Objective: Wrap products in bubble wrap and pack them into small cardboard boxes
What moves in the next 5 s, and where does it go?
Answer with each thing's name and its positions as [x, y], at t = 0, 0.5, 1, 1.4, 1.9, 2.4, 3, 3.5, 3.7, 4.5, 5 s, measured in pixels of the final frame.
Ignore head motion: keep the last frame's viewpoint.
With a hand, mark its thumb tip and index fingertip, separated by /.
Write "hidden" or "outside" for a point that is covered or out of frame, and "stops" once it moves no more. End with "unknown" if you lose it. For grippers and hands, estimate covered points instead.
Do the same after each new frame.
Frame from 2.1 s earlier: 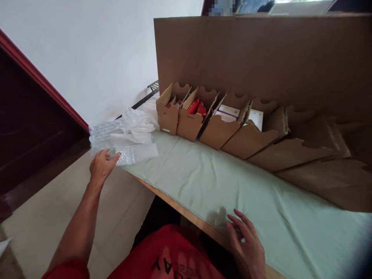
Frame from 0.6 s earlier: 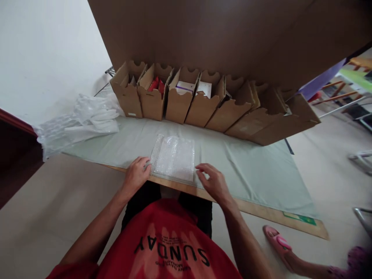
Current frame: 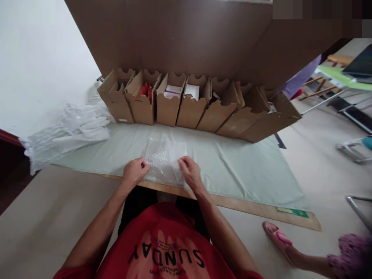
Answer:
clear bubble wrap sheet: [165, 160] [193, 168] [194, 167] [198, 167] [196, 170] [196, 179] [198, 177] [198, 177] [198, 177] [195, 177] [190, 175]
open cardboard box containing Super Meal carton: [273, 118] [273, 118] [273, 118] [273, 118] [273, 118] [280, 137] [231, 129] [228, 132] [213, 131] [212, 127] [212, 127]
left hand: [145, 165]/[146, 169] [151, 167]/[149, 167] [179, 171]/[181, 160] [189, 169]/[192, 157] [184, 176]/[189, 164] [187, 185]/[191, 171] [187, 161]/[187, 145] [205, 148]/[201, 130] [193, 142]/[190, 127] [162, 165]/[162, 155] [159, 152]/[157, 152]
right hand: [182, 161]/[180, 165] [260, 197]/[258, 192] [193, 173]/[195, 162] [211, 167]/[210, 159] [281, 140]/[289, 129] [277, 139]/[279, 141] [219, 102]/[216, 109] [265, 141]/[246, 138] [247, 140]/[233, 134] [242, 186]/[242, 178] [230, 171]/[228, 173]

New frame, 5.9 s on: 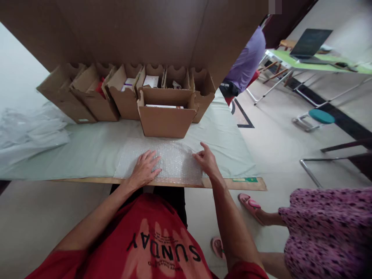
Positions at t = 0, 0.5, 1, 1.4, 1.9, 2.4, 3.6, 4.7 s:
clear bubble wrap sheet: [162, 160] [140, 162] [140, 157] [144, 159] [146, 163] [145, 162] [148, 162] [150, 158]
left hand: [158, 169]/[160, 159] [130, 147]/[140, 149] [129, 152]/[130, 144] [133, 156]/[132, 144] [135, 179]/[145, 176] [128, 171]/[130, 171] [145, 174]/[148, 162] [129, 163]/[141, 160]
right hand: [193, 154]/[199, 143] [138, 144]/[147, 131] [161, 153]/[162, 153] [158, 154]/[166, 144] [169, 174]/[179, 164] [164, 165]/[165, 167] [164, 170]/[156, 166] [174, 163]/[166, 157]

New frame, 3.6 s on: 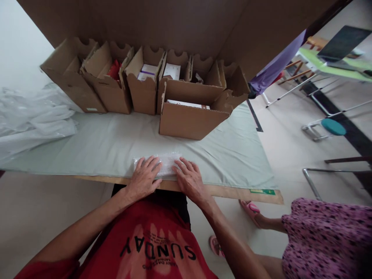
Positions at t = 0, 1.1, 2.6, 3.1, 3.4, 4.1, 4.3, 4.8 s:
clear bubble wrap sheet: [165, 166] [167, 161] [146, 160] [144, 158] [146, 161] [148, 165] [148, 170] [158, 168]
left hand: [159, 177]/[163, 165] [142, 164]/[155, 161] [137, 172]/[139, 170] [140, 169]/[140, 159] [143, 179]/[143, 165] [139, 163]/[138, 155] [139, 168]/[138, 156] [152, 171]/[156, 164]
right hand: [180, 175]/[171, 170] [190, 167]/[182, 160] [153, 169]/[153, 168] [150, 181]/[143, 173] [150, 173]/[146, 172] [149, 163]/[149, 157] [150, 168]/[150, 165] [160, 177]/[162, 157]

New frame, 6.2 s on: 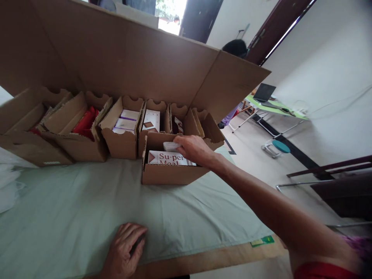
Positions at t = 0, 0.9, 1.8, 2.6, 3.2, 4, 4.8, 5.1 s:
clear bubble wrap sheet: [172, 146] [170, 150] [170, 150] [152, 177] [152, 174] [156, 194] stops
open cardboard box containing Super Meal carton: [174, 160] [174, 160] [168, 186] [156, 203] [154, 203] [157, 216] [147, 267] [147, 277]
left hand: [141, 237]/[148, 232] [134, 234]/[140, 226] [148, 215]/[140, 188] [117, 257]/[107, 210] [112, 253]/[104, 209] [117, 251]/[113, 218] [106, 260]/[105, 233] [100, 254]/[96, 225]
right hand: [180, 148]/[176, 146] [208, 151]/[202, 150] [185, 210]/[189, 191] [181, 231]/[185, 202] [184, 230]/[186, 200] [177, 250]/[181, 228] [157, 196]/[160, 196] [176, 193]/[174, 191]

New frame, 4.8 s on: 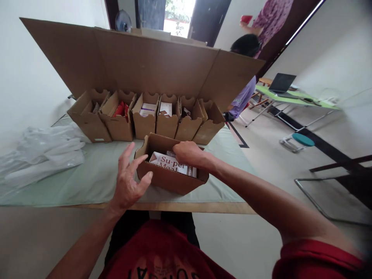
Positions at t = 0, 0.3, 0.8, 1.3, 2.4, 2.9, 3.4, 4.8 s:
clear bubble wrap sheet: [172, 154] [174, 147] [169, 147] [151, 149] [146, 159] hidden hidden hidden
open cardboard box containing Super Meal carton: [172, 166] [172, 169] [172, 169] [169, 166] [171, 164] [177, 169] [177, 171] [167, 161]
left hand: [149, 172]/[149, 157] [148, 163]/[146, 149] [163, 152]/[161, 144] [143, 165]/[136, 151] [137, 173]/[126, 158] [161, 182]/[153, 164] [158, 188]/[158, 171] [170, 195]/[159, 174]
right hand: [173, 156]/[175, 157] [186, 144]/[185, 145] [176, 147]/[174, 121] [158, 148]/[158, 151] [188, 143]/[181, 141] [209, 179]/[196, 185] [198, 185]/[184, 175] [197, 158]/[179, 154]

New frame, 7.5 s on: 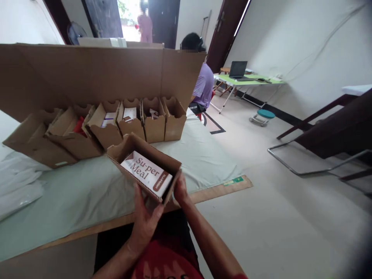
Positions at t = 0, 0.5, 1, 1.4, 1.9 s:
open cardboard box containing Super Meal carton: hidden [217, 133] [197, 117] [196, 114] [193, 111]

